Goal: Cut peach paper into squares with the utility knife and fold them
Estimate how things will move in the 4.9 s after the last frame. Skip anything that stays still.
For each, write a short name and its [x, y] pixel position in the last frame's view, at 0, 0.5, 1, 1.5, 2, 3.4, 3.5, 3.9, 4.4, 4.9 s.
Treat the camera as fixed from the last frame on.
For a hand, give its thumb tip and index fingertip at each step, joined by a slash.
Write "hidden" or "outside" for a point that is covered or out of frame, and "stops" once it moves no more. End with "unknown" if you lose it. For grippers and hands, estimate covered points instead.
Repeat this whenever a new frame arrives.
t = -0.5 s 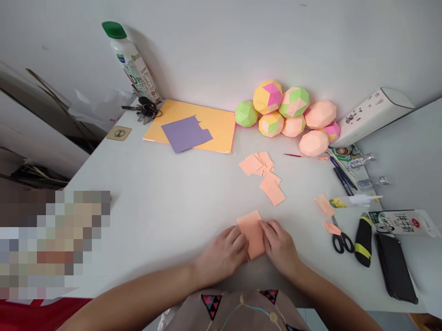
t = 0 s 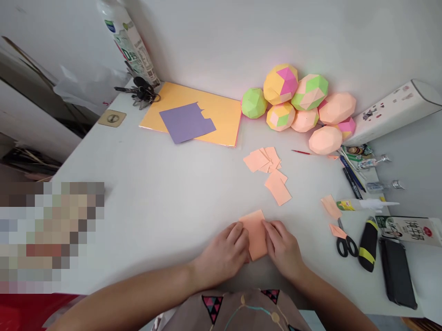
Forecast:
left hand: [247, 251]/[249, 243] [247, 253]/[251, 243] [248, 253]/[249, 239] [247, 245]/[246, 241] [252, 244]/[249, 237] [260, 257]/[250, 235] [260, 258]/[250, 236] [257, 259]/[250, 235] stops
right hand: [270, 232]/[260, 219] [271, 231]/[260, 215] [271, 231]/[260, 215] [271, 231]/[259, 215] [270, 231]/[261, 216] [260, 249]/[265, 214] [262, 249]/[266, 214] [270, 247]/[271, 213] [278, 243]/[271, 214] [283, 240]/[273, 215]

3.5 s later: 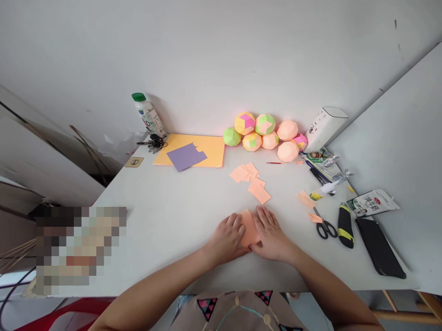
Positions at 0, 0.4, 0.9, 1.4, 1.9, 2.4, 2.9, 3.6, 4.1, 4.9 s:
peach paper sheet: [249, 229] [251, 229] [251, 230] [251, 230] [247, 229] [245, 226] [245, 231] [245, 228] [246, 223] [243, 221]
left hand: [251, 249]/[241, 232] [250, 251]/[241, 231] [249, 251]/[241, 232] [249, 251]/[241, 231] [249, 249]/[244, 229] [243, 250]/[244, 228] [234, 233]/[240, 231] [235, 234]/[240, 233] [235, 229]/[239, 231] [238, 233]/[240, 231]
right hand: [253, 243]/[252, 212] [260, 240]/[256, 212] [267, 236]/[257, 212] [270, 231]/[259, 212] [257, 245]/[247, 232] [253, 233]/[245, 227] [253, 227]/[246, 223] [255, 234]/[244, 226] [252, 241]/[245, 224] [253, 222]/[250, 225]

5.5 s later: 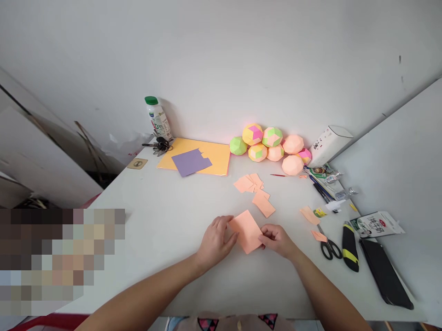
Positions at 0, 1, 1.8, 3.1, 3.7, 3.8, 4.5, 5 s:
peach paper sheet: [247, 231] [251, 243] [248, 242] [244, 233] stops
left hand: [235, 231]/[233, 222] [237, 245]/[245, 247] [238, 255]/[239, 256] [241, 255]/[238, 258] [240, 255]/[244, 244] stops
right hand: [258, 237]/[262, 242] [262, 244]/[254, 241] [259, 248]/[256, 252] [254, 226]/[247, 224] [253, 226]/[248, 228] [253, 226]/[247, 228] stops

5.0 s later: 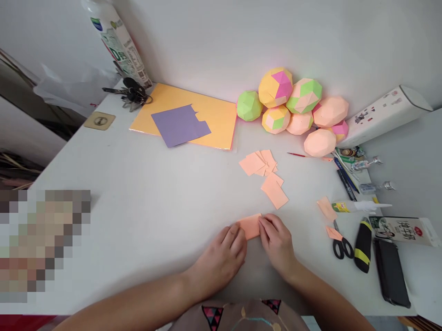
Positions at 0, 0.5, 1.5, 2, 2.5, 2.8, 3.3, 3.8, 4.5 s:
peach paper sheet: [249, 227] [250, 227] [249, 225] [255, 230] [254, 227] [253, 233] [253, 264] [251, 258] [257, 255]
left hand: [243, 256]/[246, 237] [242, 256]/[246, 237] [242, 279]/[248, 240] [245, 255]/[244, 244] [247, 234]/[245, 240] [246, 237]/[243, 244] [241, 258]/[230, 272] [247, 253]/[245, 259] [248, 251]/[245, 238]
right hand: [262, 223]/[256, 219] [262, 223]/[256, 221] [257, 230]/[255, 214] [273, 234]/[261, 225] [262, 237]/[259, 238] [264, 244]/[257, 248] [276, 252]/[275, 259] [259, 254]/[258, 259] [269, 249]/[272, 253]

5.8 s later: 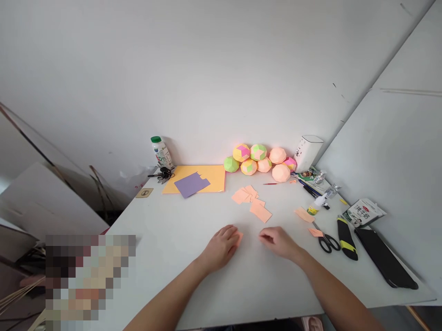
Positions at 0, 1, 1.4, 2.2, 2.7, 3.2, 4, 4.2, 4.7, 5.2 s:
black and yellow utility knife: [347, 238] [301, 220] [245, 247] stops
left hand: [233, 242]/[241, 238] [239, 243]/[242, 229] [236, 232]/[244, 233] stops
right hand: [263, 234]/[265, 238] [303, 218]/[294, 209] [244, 249]/[236, 240] [247, 258]/[235, 241] [247, 258]/[235, 240] [247, 258]/[234, 239] [247, 261]/[234, 235] [246, 259]/[234, 235] [245, 258]/[235, 240] [246, 258]/[236, 239]

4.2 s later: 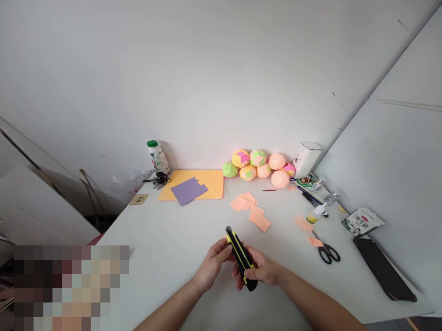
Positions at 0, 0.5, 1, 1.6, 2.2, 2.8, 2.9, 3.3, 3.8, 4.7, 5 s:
peach paper sheet: hidden hidden hidden hidden [226, 243] [226, 243] [226, 243] [226, 243] [226, 243] [235, 247] [233, 248]
black and yellow utility knife: [242, 259] [242, 259] [242, 258] [240, 254] [244, 263] [245, 262] [245, 262] [246, 262] [246, 260] [260, 229] [270, 237]
left hand: [236, 244]/[243, 244] [236, 244]/[243, 245] [235, 243]/[243, 245] [234, 243]/[241, 243] [238, 254]/[245, 260] [242, 257]/[248, 260] [243, 259]/[249, 263] [243, 261]/[251, 269] [241, 255]/[248, 266] [238, 258]/[242, 246] [232, 255]/[237, 242]
right hand: [246, 275]/[233, 248] [245, 274]/[234, 253] [246, 274]/[235, 252] [244, 261]/[241, 257] [246, 266]/[241, 266] [247, 259]/[246, 264] [247, 259]/[247, 265] [247, 258]/[244, 266] [246, 258]/[242, 263] [260, 233]/[258, 235] [274, 246]/[265, 232]

